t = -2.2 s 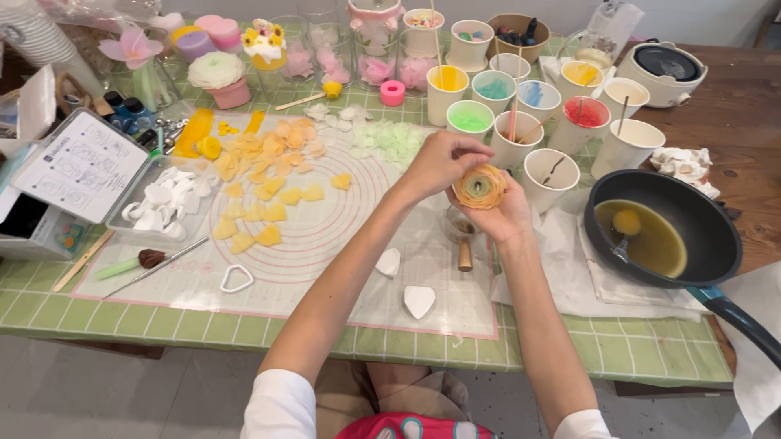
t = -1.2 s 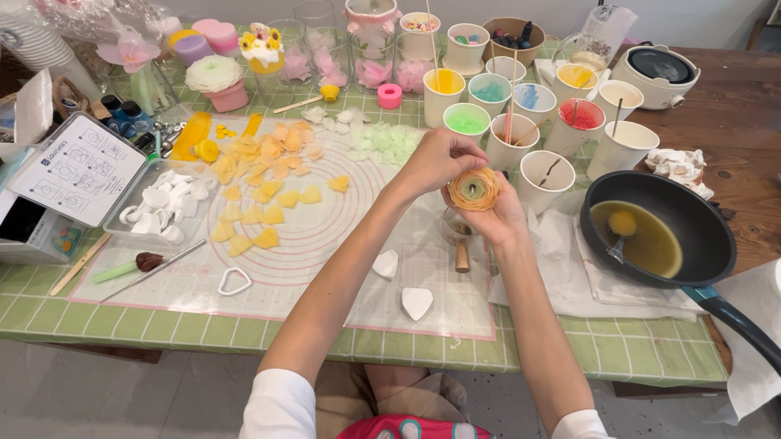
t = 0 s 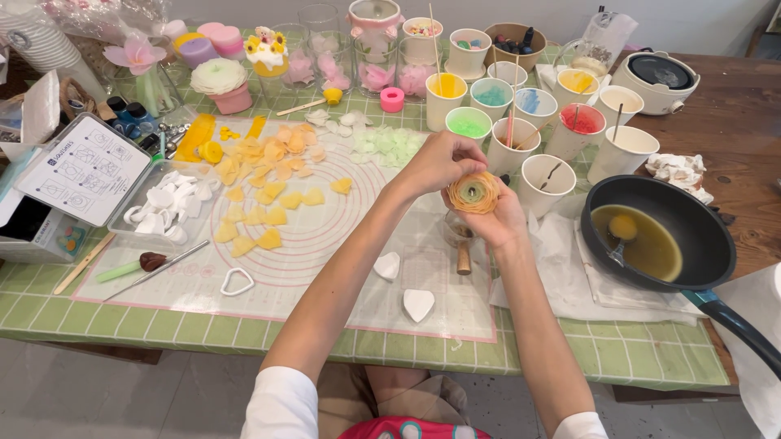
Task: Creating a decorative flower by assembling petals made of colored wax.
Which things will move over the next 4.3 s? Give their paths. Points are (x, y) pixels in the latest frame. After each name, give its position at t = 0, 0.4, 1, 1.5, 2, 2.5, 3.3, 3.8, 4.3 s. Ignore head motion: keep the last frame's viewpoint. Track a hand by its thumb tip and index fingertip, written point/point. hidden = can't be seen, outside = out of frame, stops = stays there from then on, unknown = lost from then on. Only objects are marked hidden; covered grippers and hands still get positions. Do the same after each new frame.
orange wax flower with green center: (473, 193) (474, 193) (473, 193) (473, 179) (489, 168) (492, 166) (487, 171) (479, 178) (478, 178)
left hand: (480, 167)/(482, 165) (479, 169)/(483, 167) (481, 169)/(483, 166) (476, 153)/(482, 151) (474, 164)/(465, 151) (487, 186)/(463, 183) (471, 174)/(461, 183) (427, 167)/(425, 171) (237, 157)/(242, 151)
right hand: (485, 173)/(467, 163) (489, 173)/(464, 164) (488, 174)/(466, 164) (489, 169)/(470, 152) (500, 160)/(481, 147) (502, 164)/(477, 145) (496, 167)/(477, 151) (489, 165)/(471, 149) (495, 169)/(478, 154)

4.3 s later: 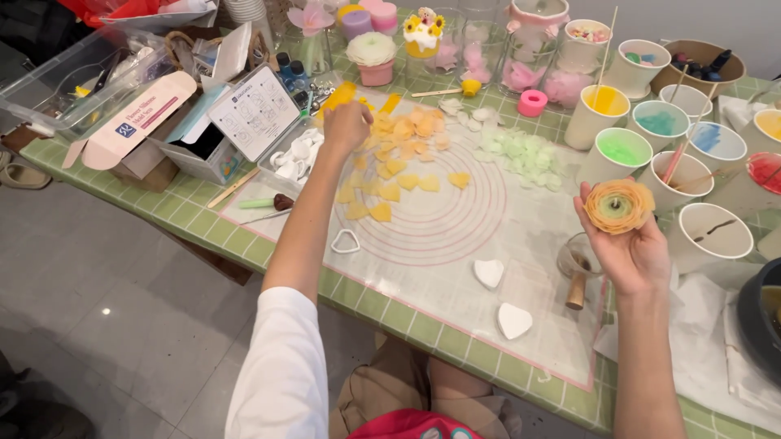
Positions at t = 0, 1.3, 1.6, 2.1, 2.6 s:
orange wax flower with green center: (617, 206) (592, 208) stops
left hand: (365, 125)/(370, 120) outside outside outside outside
right hand: (643, 201)/(626, 180) (628, 196)/(611, 181) (631, 191)/(613, 184) (628, 194)/(606, 173) (631, 204)/(609, 185)

